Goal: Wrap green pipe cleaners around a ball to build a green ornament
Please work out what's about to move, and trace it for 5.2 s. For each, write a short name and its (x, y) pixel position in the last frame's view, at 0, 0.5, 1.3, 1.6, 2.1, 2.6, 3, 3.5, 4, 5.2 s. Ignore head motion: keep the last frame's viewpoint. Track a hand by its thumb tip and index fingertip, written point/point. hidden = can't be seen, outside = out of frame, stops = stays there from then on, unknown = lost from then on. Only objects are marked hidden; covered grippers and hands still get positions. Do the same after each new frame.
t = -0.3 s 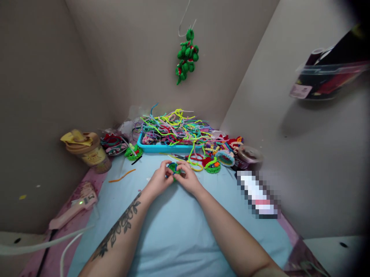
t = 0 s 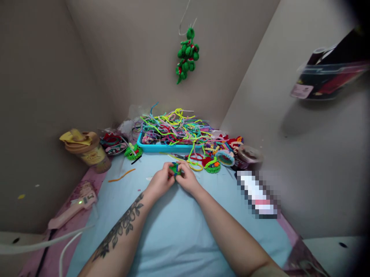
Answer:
left hand: (174, 177)/(175, 166) (173, 177)/(174, 166) (175, 175)/(172, 169) (174, 177)/(171, 166) (171, 176)/(171, 166) (165, 178)/(173, 168) (167, 178)/(174, 169) (174, 177)/(175, 171) (174, 173)/(175, 170) (173, 168)/(170, 172)
right hand: (178, 176)/(178, 173) (178, 176)/(178, 172) (178, 173)/(178, 165) (175, 177)/(174, 171) (180, 170)/(178, 171) (179, 170)/(177, 171) (178, 173)/(178, 174) (178, 171)/(178, 172) (179, 169)/(178, 169) (178, 170)/(177, 163)

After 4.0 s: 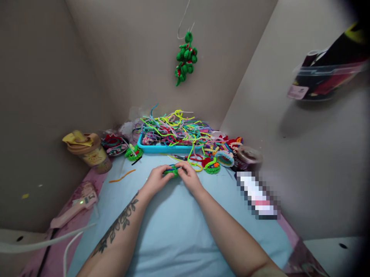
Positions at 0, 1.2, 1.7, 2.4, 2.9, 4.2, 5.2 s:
green pipe-cleaner ball ornament: (172, 171) (173, 174) (174, 172) (174, 174) (177, 178) (160, 157) (160, 156)
left hand: (173, 174)/(174, 170) (172, 169)/(170, 173) (172, 169)/(171, 167) (172, 171)/(171, 169) (176, 175)/(172, 174) (155, 159)/(154, 155) (154, 159)/(154, 156)
right hand: (178, 169)/(177, 169) (178, 170)/(177, 164) (174, 176)/(173, 165) (178, 170)/(177, 166) (180, 170)/(181, 169) (202, 134)/(197, 129) (204, 107)/(202, 108)

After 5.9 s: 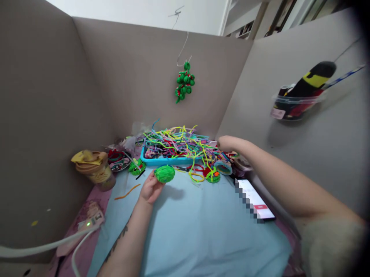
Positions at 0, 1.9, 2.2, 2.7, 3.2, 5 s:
white face mask: (213, 144) hidden hidden (213, 134) (211, 129) (185, 198)

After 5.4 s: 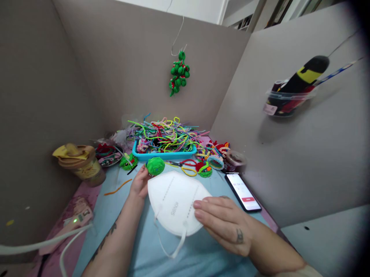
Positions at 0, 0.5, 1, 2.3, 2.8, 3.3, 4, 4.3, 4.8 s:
green pipe-cleaner ball ornament: (156, 166) (156, 165) (156, 166) (161, 170) (162, 171) (173, 178) (166, 177) (150, 170) (157, 171)
green pipe cleaner: (179, 184) (179, 184) (179, 184) (179, 184) (179, 184) (179, 184) (179, 184) (187, 184) (194, 179)
white face mask: (177, 202) (183, 181) (200, 178) (206, 140) stops
left hand: (150, 168)/(149, 163) (150, 167)/(148, 162) (151, 167)/(149, 164) (155, 168)/(154, 165) (160, 170)/(156, 166) (172, 181)/(171, 176) (164, 174)/(163, 176) (147, 166)/(147, 168) (155, 169)/(154, 171)
right hand: (209, 227)/(197, 234) (194, 182)/(193, 182) (210, 180)/(208, 180) (214, 141)/(220, 137) (183, 167)/(182, 170) (177, 178)/(175, 178) (179, 175)/(177, 170) (163, 186)/(163, 183) (172, 170)/(172, 172)

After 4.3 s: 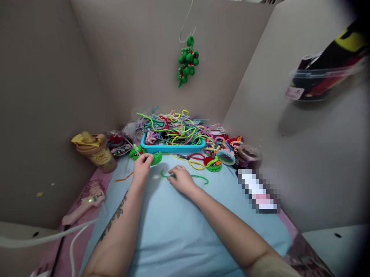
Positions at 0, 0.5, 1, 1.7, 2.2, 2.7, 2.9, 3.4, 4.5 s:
green pipe-cleaner ball ornament: (156, 158) (163, 160) (171, 166) (171, 168) (171, 163) (172, 169) (173, 168) (171, 171) (168, 164)
green pipe cleaner: (193, 176) (196, 171) (196, 165) (196, 168) (195, 167) (199, 168) (201, 168) (200, 168) (196, 169)
left hand: (153, 155)/(153, 157) (160, 158)/(160, 160) (171, 164)/(169, 165) (171, 162)/(169, 167) (172, 164)/(171, 161) (170, 166)/(171, 166) (171, 165)/(173, 165) (172, 166)/(170, 166) (169, 168)/(171, 166)
right hand: (169, 176)/(168, 173) (178, 160)/(178, 163) (176, 164)/(173, 163) (176, 164)/(172, 163) (174, 163)/(173, 163) (175, 165)/(173, 166) (176, 164)/(175, 166) (174, 165)/(174, 167) (169, 167)/(171, 165)

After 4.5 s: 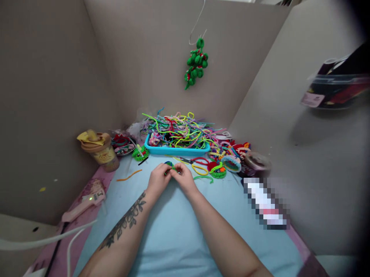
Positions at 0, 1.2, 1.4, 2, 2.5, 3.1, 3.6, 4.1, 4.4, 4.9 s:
green pipe-cleaner ball ornament: (170, 168) (173, 175) (173, 175) (171, 178) (169, 182) (169, 176) (170, 176) (169, 177) (171, 177) (171, 174)
left hand: (171, 172)/(173, 170) (174, 168)/(171, 169) (175, 169)/(171, 168) (174, 173)/(171, 165) (170, 175)/(170, 167) (170, 170)/(168, 164) (172, 171)/(168, 165) (172, 172)/(170, 169) (172, 174)/(171, 178) (171, 171)/(167, 176)

